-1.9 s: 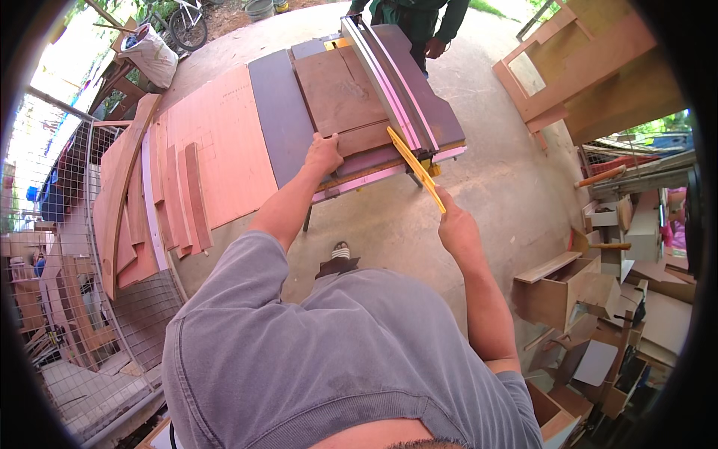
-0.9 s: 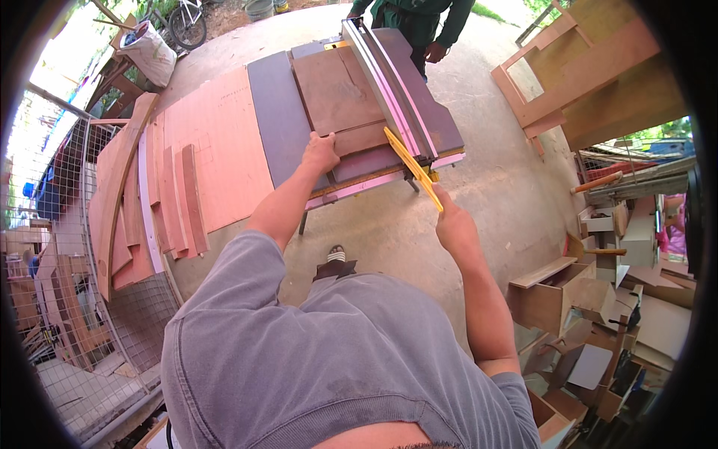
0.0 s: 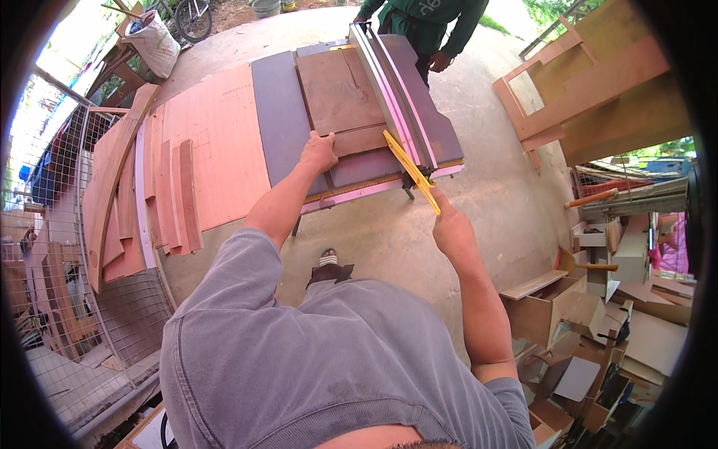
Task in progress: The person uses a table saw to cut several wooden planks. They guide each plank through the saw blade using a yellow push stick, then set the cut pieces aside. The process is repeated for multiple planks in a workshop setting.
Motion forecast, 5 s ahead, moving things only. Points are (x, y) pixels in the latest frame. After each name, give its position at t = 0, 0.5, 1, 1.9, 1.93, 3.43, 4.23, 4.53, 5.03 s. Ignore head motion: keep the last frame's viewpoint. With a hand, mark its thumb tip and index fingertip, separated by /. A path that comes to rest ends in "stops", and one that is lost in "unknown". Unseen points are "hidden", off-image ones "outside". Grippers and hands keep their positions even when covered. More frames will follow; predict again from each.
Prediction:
yellow push stick: (412, 171) (413, 167) (411, 163) (408, 158) (408, 154) (405, 133) (401, 126) (400, 123) (398, 119)
dark brown wooden board: (342, 102) (341, 98) (341, 95) (338, 93) (338, 89) (331, 77) (329, 72) (328, 70) (327, 66)
left hand: (332, 157)/(331, 133) (330, 153)/(330, 131) (328, 149)/(329, 129) (328, 147)/(328, 125) (327, 145)/(328, 124) (326, 125)/(326, 106) (325, 120)/(324, 102) (324, 117)/(323, 101) (322, 113)/(321, 97)
right hand: (446, 219)/(437, 189) (446, 213)/(436, 183) (446, 208)/(435, 179) (440, 200)/(432, 173) (439, 198)/(432, 171) (438, 171)/(429, 144) (433, 162)/(425, 136) (430, 158)/(423, 131) (428, 151)/(421, 126)

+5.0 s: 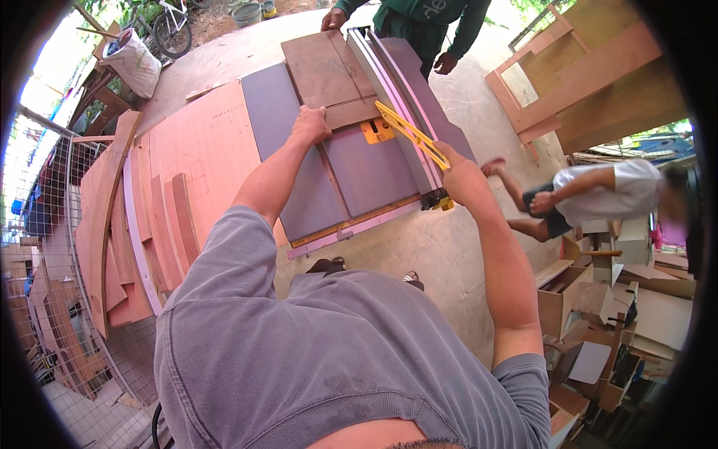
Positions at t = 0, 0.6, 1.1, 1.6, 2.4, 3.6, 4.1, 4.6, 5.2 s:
yellow push stick: (414, 136) (409, 127) (400, 110) (397, 63) (406, 229) (463, 290) (454, 276) (451, 266) (453, 267)
dark brown wooden board: (329, 79) (326, 74) (322, 66) (293, 75) (316, 175) (390, 190) (387, 186) (385, 177) (375, 171)
left hand: (325, 130)/(322, 111) (324, 125)/(320, 108) (317, 112)/(314, 95) (271, 120)/(274, 98) (330, 249)/(322, 219) (381, 252)/(380, 223) (378, 248)/(376, 221) (376, 240)/(374, 212) (375, 240)/(373, 214)
right hand: (449, 170)/(439, 143) (446, 160)/(435, 134) (438, 144)/(425, 118) (427, 101)/(419, 79) (447, 272)/(437, 243) (487, 340)/(485, 313) (480, 324)/(476, 299) (476, 311)/(472, 287) unknown

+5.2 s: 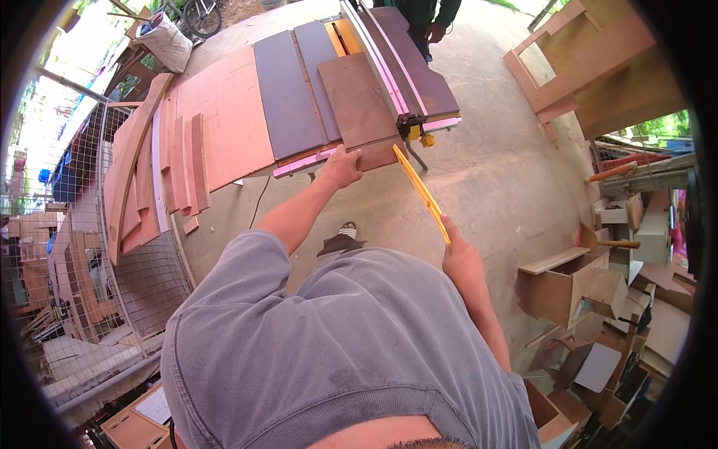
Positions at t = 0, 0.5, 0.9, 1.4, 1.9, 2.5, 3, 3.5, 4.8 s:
yellow push stick: (424, 192) (425, 192) (422, 188) (422, 183) (422, 183) (421, 178) (421, 169) (420, 164) (415, 148)
dark brown wooden board: (359, 111) (359, 109) (357, 109) (357, 105) (357, 104) (354, 101) (348, 96) (348, 91) (344, 81)
left hand: (358, 174)/(358, 151) (358, 173)/(358, 149) (358, 171)/(357, 148) (357, 164)/(352, 128) (337, 130)/(336, 97) (337, 123)/(337, 93) unknown

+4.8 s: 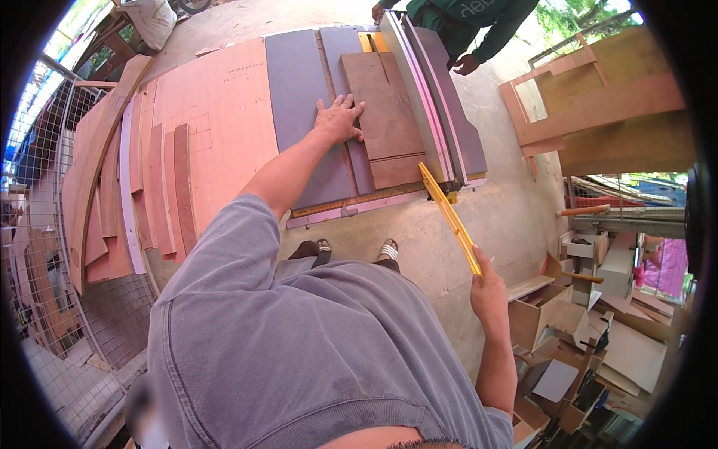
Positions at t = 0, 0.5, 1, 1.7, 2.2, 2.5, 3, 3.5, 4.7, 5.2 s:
yellow push stick: (451, 217) (450, 211) (449, 206) (448, 200) (447, 195) (446, 191) (447, 186) (446, 181) (443, 174) (443, 170)
dark brown wooden board: (384, 119) (382, 114) (381, 110) (380, 105) (380, 100) (378, 98) (377, 95) (376, 91) (373, 86) (373, 83)
right hand: (477, 277)/(478, 246) (478, 274)/(477, 241) (478, 269)/(477, 236) (477, 259)/(475, 227) (475, 256)/(474, 223) (476, 252)/(474, 219) (476, 246)/(474, 214) (476, 242)/(474, 208) (475, 233)/(472, 201) (475, 228)/(471, 195)

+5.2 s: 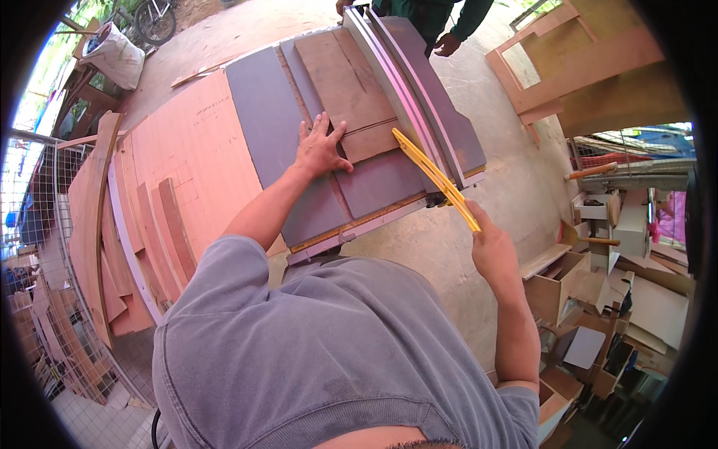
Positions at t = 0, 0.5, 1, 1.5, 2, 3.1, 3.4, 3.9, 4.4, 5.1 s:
yellow push stick: (438, 177) (436, 171) (434, 165) (430, 158) (428, 152) (422, 145) (420, 136) (419, 129) (416, 122) (407, 102)
dark brown wooden board: (347, 94) (344, 91) (340, 86) (339, 81) (336, 77) (331, 74) (328, 67) (326, 63) (323, 59) (313, 44)
right hand: (478, 235)/(471, 201) (477, 228)/(468, 194) (475, 221)/(467, 187) (472, 211)/(464, 178) (470, 204)/(462, 171) (465, 193)/(456, 162) (465, 185)/(454, 152) (463, 177)/(452, 144) (460, 167)/(448, 134) (452, 143)/(439, 113)

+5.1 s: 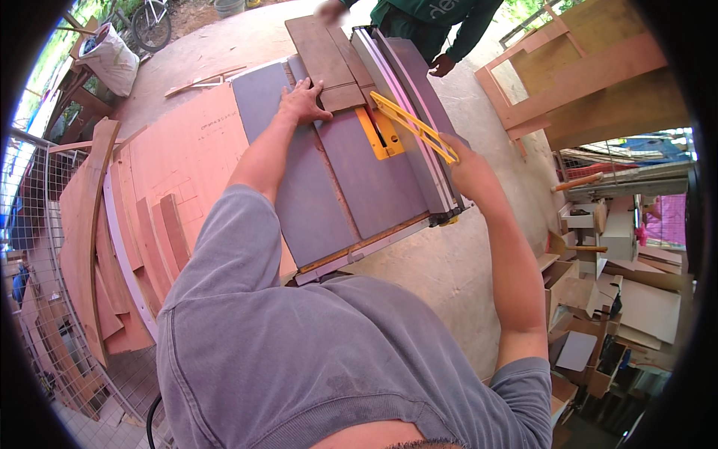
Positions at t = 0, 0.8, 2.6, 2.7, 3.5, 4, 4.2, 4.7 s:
yellow push stick: (415, 126) (384, 70) (469, 312) (469, 313) (464, 305) (459, 295) stops
dark brown wooden board: (323, 63) (311, 73) (411, 235) (413, 233) (407, 216) (403, 206) stops
left hand: (327, 120)/(320, 82) (308, 131)/(300, 95) (401, 272)/(379, 247) (403, 269)/(381, 244) (396, 247)/(375, 222) (388, 226)/(368, 212) (379, 203)/(361, 199) (371, 180)/(360, 160)
right hand: (457, 166)/(444, 137) (426, 95)/(408, 71) (486, 354)/(489, 333) (487, 358)/(489, 337) (482, 349)/(482, 328) (479, 339)/(478, 318) stops

